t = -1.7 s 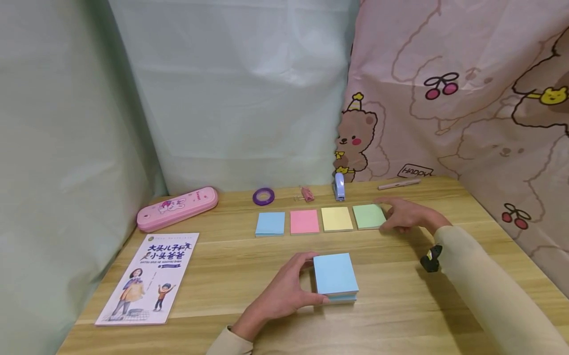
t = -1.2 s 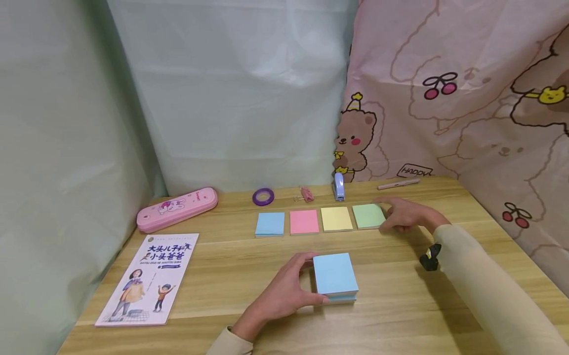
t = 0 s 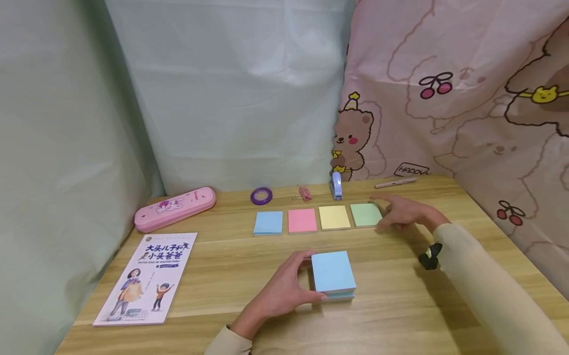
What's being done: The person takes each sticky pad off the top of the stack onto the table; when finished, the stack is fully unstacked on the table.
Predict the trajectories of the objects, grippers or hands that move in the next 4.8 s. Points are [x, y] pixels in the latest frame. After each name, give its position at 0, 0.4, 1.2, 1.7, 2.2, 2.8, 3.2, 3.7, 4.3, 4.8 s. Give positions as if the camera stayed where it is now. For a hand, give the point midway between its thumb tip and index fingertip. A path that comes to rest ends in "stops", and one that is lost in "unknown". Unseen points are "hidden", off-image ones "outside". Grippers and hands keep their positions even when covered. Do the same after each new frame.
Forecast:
blue sticky note pad: [333, 271] [333, 271] [333, 271] [332, 271] [333, 270] [332, 271] [334, 270] [334, 269] [363, 242] [382, 238]
right hand: [364, 212] [358, 204] [333, 267] [332, 273] [332, 273] [332, 273] [332, 274] [333, 273] [363, 244] [380, 238]

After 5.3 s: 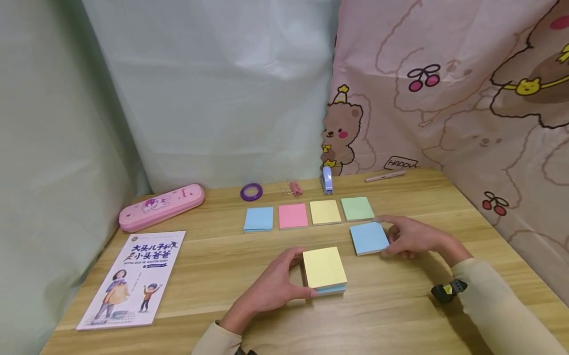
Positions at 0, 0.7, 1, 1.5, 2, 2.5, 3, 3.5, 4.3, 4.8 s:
right hand: [367, 237] [367, 239] [367, 240] [367, 239] [368, 234] [356, 235] [331, 264] [327, 271] stops

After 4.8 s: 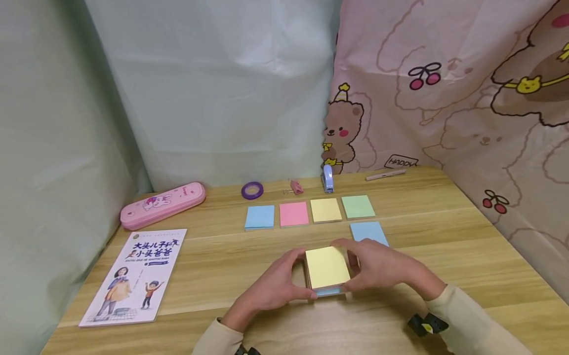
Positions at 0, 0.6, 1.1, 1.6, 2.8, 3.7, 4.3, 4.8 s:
yellow sticky note pad: [327, 267] [338, 230] [333, 231] [333, 237] stops
right hand: [327, 269] [336, 231] [332, 230] [331, 236] [333, 240] [330, 247] [325, 278] [324, 278]

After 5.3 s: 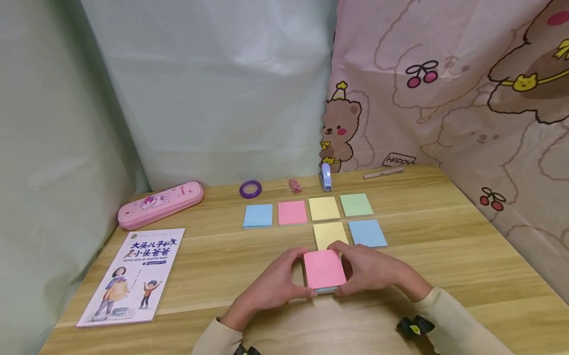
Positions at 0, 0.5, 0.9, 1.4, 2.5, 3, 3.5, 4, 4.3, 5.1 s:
pink sticky note pad: [325, 269] [325, 269] [322, 269] [323, 269] [312, 267] [295, 248] [293, 241] stops
left hand: [304, 272] [304, 272] [302, 272] [301, 272] [290, 269] [275, 251] [273, 243] stops

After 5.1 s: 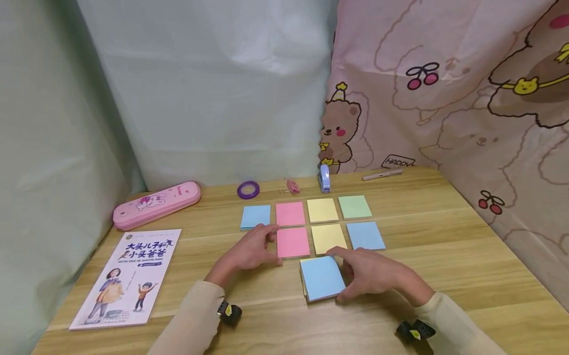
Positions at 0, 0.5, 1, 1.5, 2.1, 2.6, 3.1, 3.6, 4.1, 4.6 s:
blue sticky note pad: [323, 277] [323, 277] [323, 277] [323, 277] [323, 275] [321, 274] [319, 274] [317, 275] [315, 275] [301, 262]
left hand: [272, 245] [288, 263] [304, 281] [305, 284] [305, 280] [304, 280] [302, 282] [299, 282] [297, 281] [282, 268]

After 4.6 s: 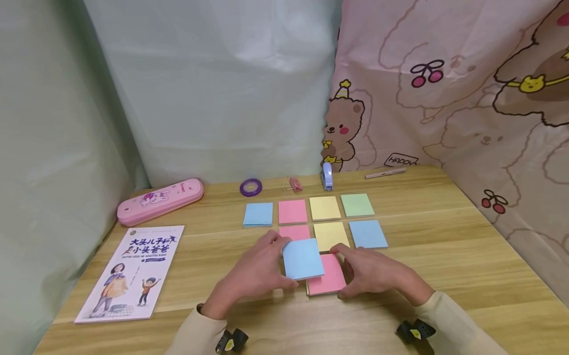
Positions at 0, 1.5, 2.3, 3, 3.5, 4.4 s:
blue sticky note pad: [303, 259] [257, 245] stops
left hand: [285, 265] [241, 247] [240, 246] [253, 246] [306, 277] [301, 279]

